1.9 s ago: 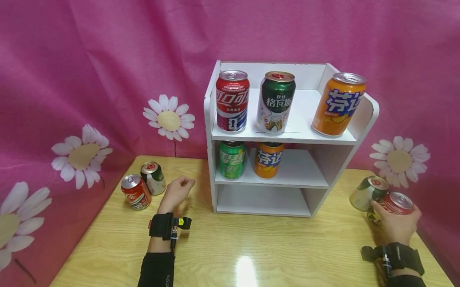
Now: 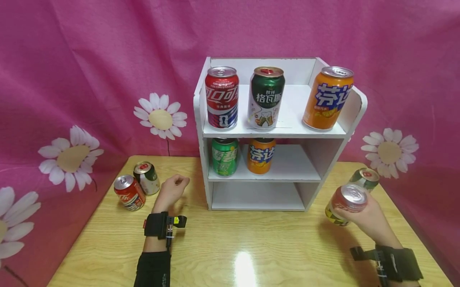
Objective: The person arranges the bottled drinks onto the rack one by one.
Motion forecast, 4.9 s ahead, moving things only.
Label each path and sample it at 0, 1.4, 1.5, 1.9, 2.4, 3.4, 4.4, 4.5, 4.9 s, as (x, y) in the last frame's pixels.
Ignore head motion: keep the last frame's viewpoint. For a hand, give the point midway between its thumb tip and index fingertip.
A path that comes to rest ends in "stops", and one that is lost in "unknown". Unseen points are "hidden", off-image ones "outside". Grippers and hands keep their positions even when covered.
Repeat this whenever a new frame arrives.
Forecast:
red and yellow Coca-Cola can: (346, 205) (317, 176) (314, 174) (307, 167) (305, 160) (303, 157) stops
right hand: (340, 195) (312, 169) (309, 167) (303, 158) (303, 150) (303, 146) (298, 154) stops

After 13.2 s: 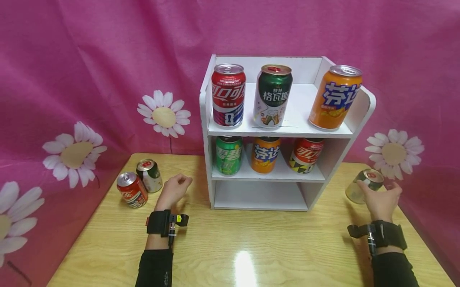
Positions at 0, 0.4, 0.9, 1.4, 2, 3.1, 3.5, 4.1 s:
green and white kvass can: (364, 186) (364, 186) (365, 185) (363, 189) (349, 200) (328, 208) (312, 206) (283, 201)
right hand: (372, 180) (365, 180) (364, 177) (362, 180) (348, 191) (324, 199) (305, 197) (279, 193)

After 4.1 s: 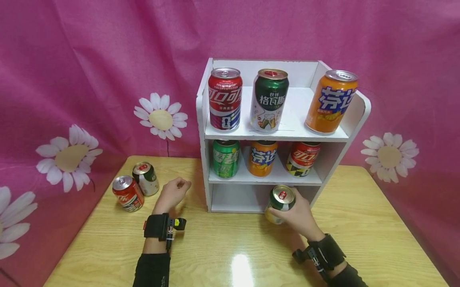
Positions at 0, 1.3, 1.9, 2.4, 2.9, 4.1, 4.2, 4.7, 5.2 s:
green and white kvass can: (280, 205) (257, 202) (251, 201) (247, 200) (239, 198) (232, 195) stops
right hand: (276, 196) (255, 193) (250, 191) (246, 190) (238, 189) (230, 187) stops

